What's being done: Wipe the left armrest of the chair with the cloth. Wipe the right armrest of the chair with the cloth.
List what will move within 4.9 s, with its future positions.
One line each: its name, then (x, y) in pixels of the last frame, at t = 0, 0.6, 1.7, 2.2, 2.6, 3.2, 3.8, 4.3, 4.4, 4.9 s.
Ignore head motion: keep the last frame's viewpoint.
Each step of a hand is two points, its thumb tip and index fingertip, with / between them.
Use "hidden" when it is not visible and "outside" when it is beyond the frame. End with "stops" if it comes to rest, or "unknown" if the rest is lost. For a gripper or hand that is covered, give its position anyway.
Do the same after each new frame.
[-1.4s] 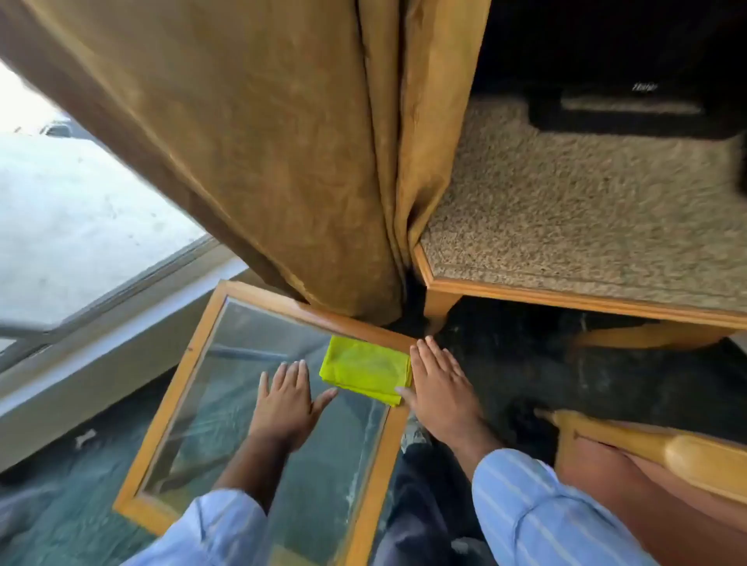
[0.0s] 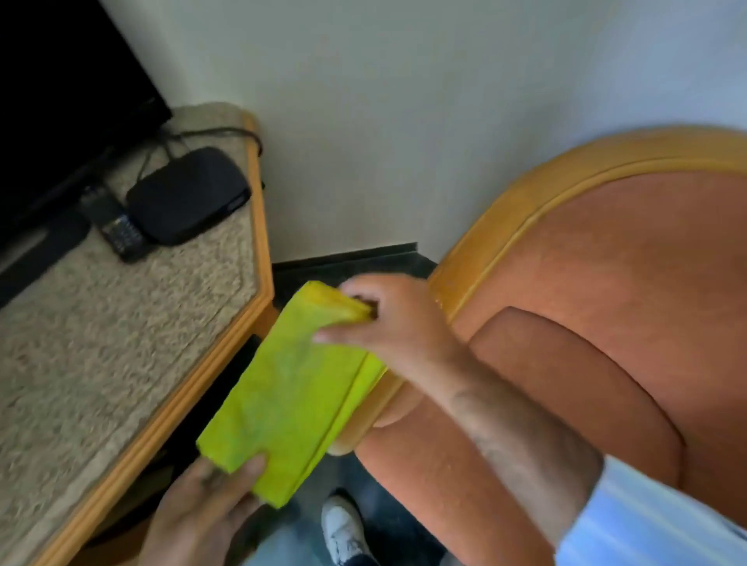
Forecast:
folded yellow cloth: (294, 391) (417, 333) (365, 382) (419, 315) (402, 349) (454, 393) outside outside outside outside
left hand: (255, 454)/(256, 418) (405, 370)/(375, 384) (391, 414)/(383, 365) (435, 350)/(430, 301) (426, 370)/(412, 322) (500, 377)/(488, 345) outside outside outside outside
right hand: (315, 336)/(344, 325) (447, 288)/(444, 276) (447, 238)/(450, 209) (452, 229)/(453, 208) (451, 233)/(460, 198) (401, 389)/(430, 371) outside outside outside outside

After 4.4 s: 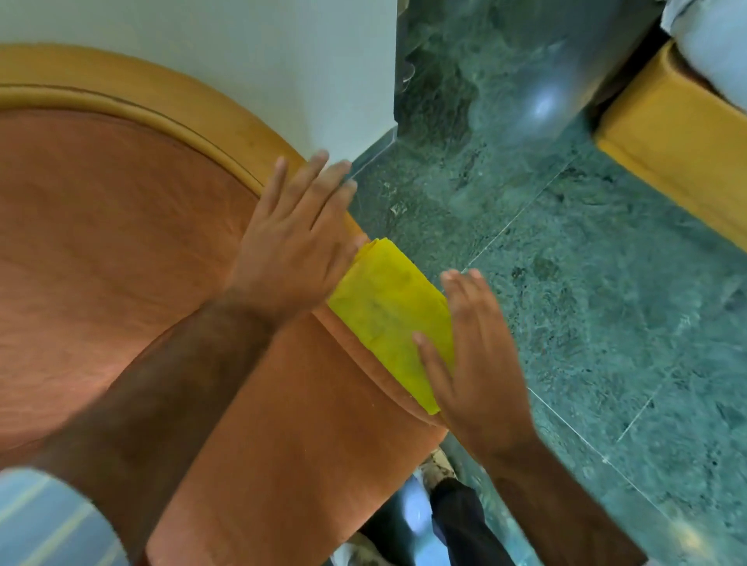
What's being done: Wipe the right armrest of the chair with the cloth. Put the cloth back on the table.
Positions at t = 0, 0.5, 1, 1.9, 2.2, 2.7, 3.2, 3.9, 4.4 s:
folded yellow cloth: (399, 321) (378, 276) (482, 417) (411, 336) (416, 351) (277, 436) outside outside outside
left hand: (357, 233)/(340, 191) (343, 202)/(334, 174) (344, 203)/(330, 166) (343, 206)/(331, 169) (376, 303)/(321, 290) (203, 466)/(199, 426) outside outside outside
right hand: (421, 329)/(451, 275) (336, 288)/(385, 239) (460, 447)/(492, 387) (378, 357)/(417, 298) (437, 372)/(459, 349) (301, 448)/(321, 407) outside outside outside

